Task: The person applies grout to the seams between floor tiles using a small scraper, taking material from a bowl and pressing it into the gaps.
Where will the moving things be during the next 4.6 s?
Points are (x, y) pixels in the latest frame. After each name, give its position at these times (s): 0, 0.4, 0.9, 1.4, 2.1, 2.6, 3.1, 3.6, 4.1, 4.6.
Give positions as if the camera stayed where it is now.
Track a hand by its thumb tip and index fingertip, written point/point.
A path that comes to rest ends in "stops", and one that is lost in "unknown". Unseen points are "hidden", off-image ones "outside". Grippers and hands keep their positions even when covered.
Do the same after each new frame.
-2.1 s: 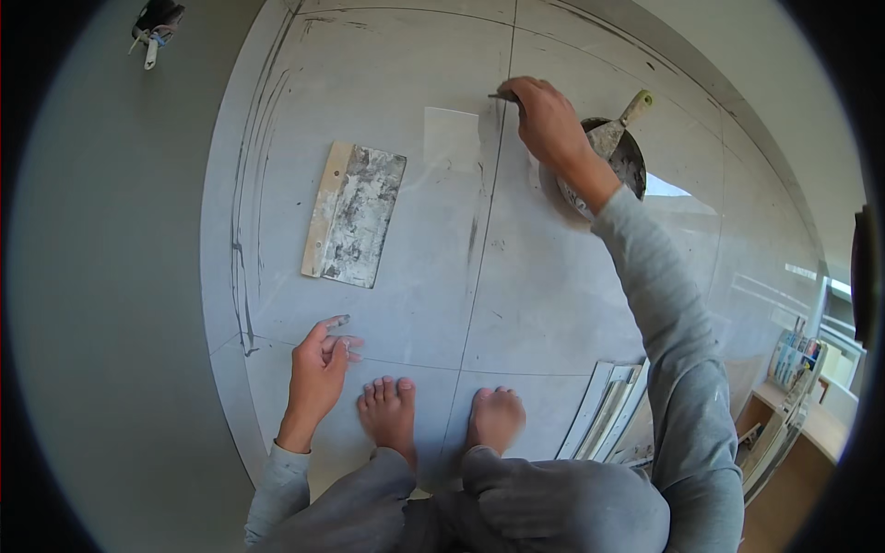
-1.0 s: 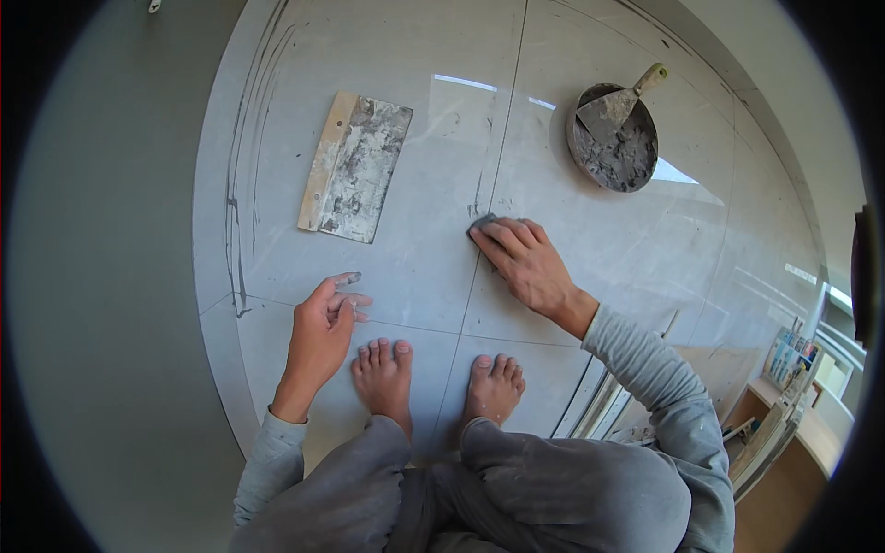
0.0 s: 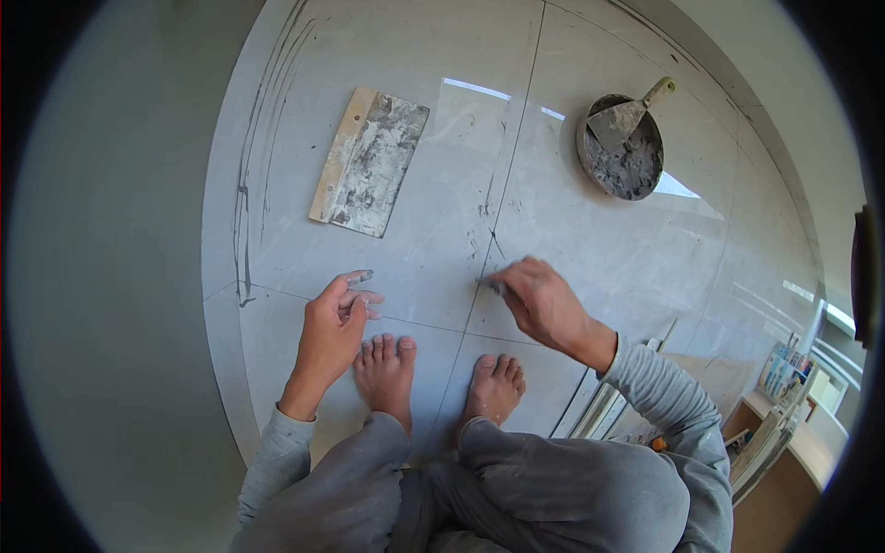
small dark grout scraper: (495, 286) (479, 286) (477, 306) (638, 191) (608, 170) (527, 111) (476, 260) (464, 317) (463, 325) (457, 342)
left hand: (361, 300)/(368, 277) (371, 300)/(375, 278) (364, 304)/(371, 281) (435, 260)/(443, 243) (581, 167)/(563, 152) (409, 262)/(405, 236) (336, 312)/(327, 285) (349, 313)/(340, 286) (353, 315)/(342, 287) unknown
right hand: (510, 299)/(495, 281) (488, 315)/(481, 290) (499, 341)/(481, 317) (640, 200)/(640, 179) (613, 180)/(607, 162) (543, 124)/(533, 111) (497, 275)/(481, 253) (490, 340)/(467, 322) (483, 345)/(464, 325) (478, 353)/(457, 334)

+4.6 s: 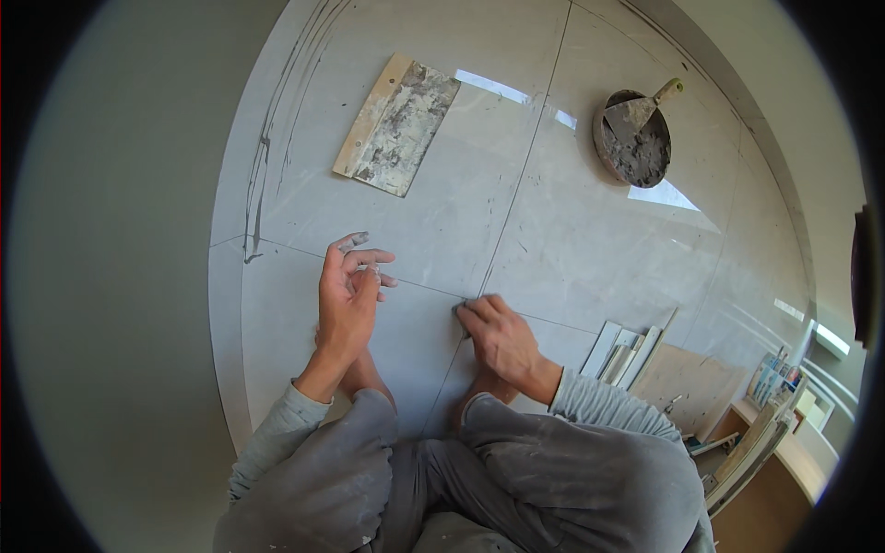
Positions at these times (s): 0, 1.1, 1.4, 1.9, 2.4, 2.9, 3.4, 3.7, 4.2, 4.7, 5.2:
small dark grout scraper: (465, 312) (498, 234) (505, 226) (509, 186) (466, 330) (458, 310) (440, 308) (476, 280) (461, 318) (475, 314) (480, 310)
right hand: (485, 326)/(465, 304) (515, 252)/(495, 234) (523, 255)/(502, 236) (526, 202)/(521, 187) (480, 336)/(471, 322) (469, 331)/(455, 300) (455, 322)/(439, 290) (490, 300)/(476, 271) (477, 329)/(462, 303) (481, 324)/(465, 302) (489, 320)/(481, 308)

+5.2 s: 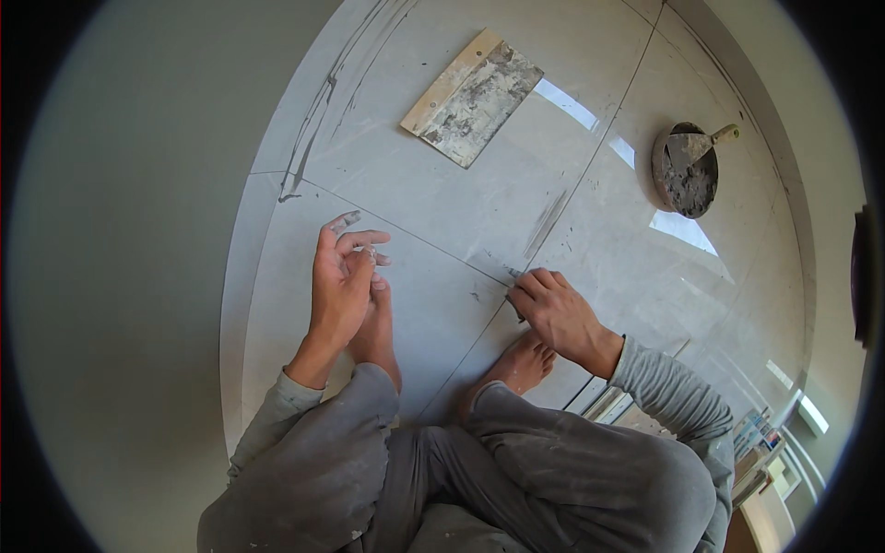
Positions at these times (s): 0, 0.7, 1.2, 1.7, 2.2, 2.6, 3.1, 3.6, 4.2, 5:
small dark grout scraper: (516, 299) (458, 295) (460, 298) (460, 260) (482, 285) (462, 306) (430, 261) (491, 290) (549, 232) (534, 229)
right hand: (523, 310)/(517, 297) (470, 303)/(462, 272) (471, 309)/(464, 277) (472, 274)/(468, 264) (499, 296)/(486, 277) (472, 303)/(460, 285) (442, 275)/(435, 261) (507, 297)/(491, 283) (566, 254)/(549, 235) (533, 242)/(529, 225)

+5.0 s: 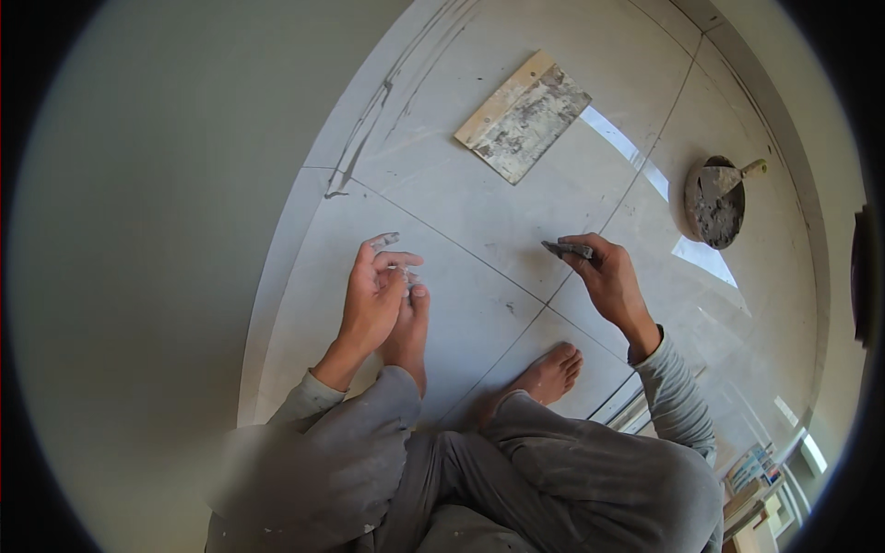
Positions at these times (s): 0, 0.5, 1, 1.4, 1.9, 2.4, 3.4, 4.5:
small dark grout scraper: (568, 249) (460, 256) (466, 305) (473, 270) (435, 261) (408, 261) (407, 215) (453, 247)
left hand: (398, 270)/(394, 242) (356, 293)/(348, 267) (357, 286)/(351, 258) (356, 286)/(350, 259) (352, 284)/(345, 258) stops
right hand: (567, 262)/(563, 245) (476, 277)/(466, 252) (485, 311)/(466, 285) (483, 278)/(483, 270) (453, 270)/(438, 246) (419, 261)/(413, 248) (428, 228)/(417, 216) (470, 263)/(466, 251)

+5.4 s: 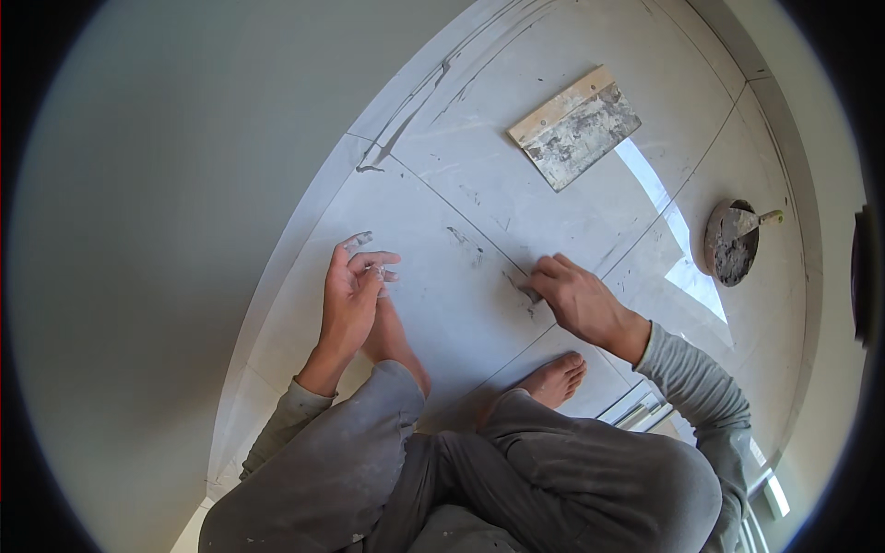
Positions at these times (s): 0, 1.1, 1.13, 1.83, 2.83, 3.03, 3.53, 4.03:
small dark grout scraper: (531, 289) (425, 186) (430, 188) (420, 169) (419, 212) (474, 274) (388, 206) (396, 179)
left hand: (378, 267)/(371, 240) (381, 265)/(374, 239) (379, 266)/(372, 240) (365, 288)/(357, 260) (364, 287)/(355, 261) (362, 290)/(353, 264) stops
right hand: (545, 297)/(539, 294) (450, 213)/(437, 197) (449, 211)/(436, 194) (438, 194)/(431, 178) (436, 210)/(430, 207) (482, 266)/(472, 264) (405, 200)/(399, 193) (409, 185)/(404, 180)

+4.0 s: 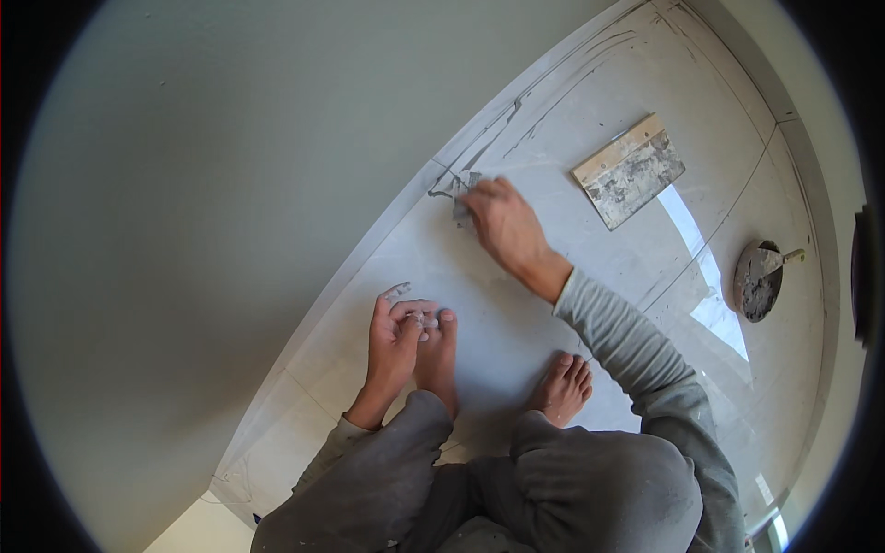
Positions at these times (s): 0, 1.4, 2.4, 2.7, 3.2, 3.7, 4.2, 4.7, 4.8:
small dark grout scraper: (465, 206) (486, 234) (511, 278) (537, 140) (531, 101) (447, 176) (567, 82) (473, 149) (457, 164)
left hand: (419, 313)/(410, 288) (415, 315)/(406, 289) (413, 313)/(405, 288) (412, 313)/(406, 286) (422, 309)/(421, 282) (427, 302)/(427, 275) (425, 302)/(424, 275) (414, 304)/(412, 281) (414, 304)/(412, 280)
right hand: (477, 213)/(471, 209) (502, 240)/(496, 230) (521, 276)/(513, 271) (540, 149)/(535, 136) (540, 118)/(538, 101) (465, 190)/(461, 175) (554, 91)/(570, 90) (474, 159)/(494, 150) (468, 164)/(487, 154)

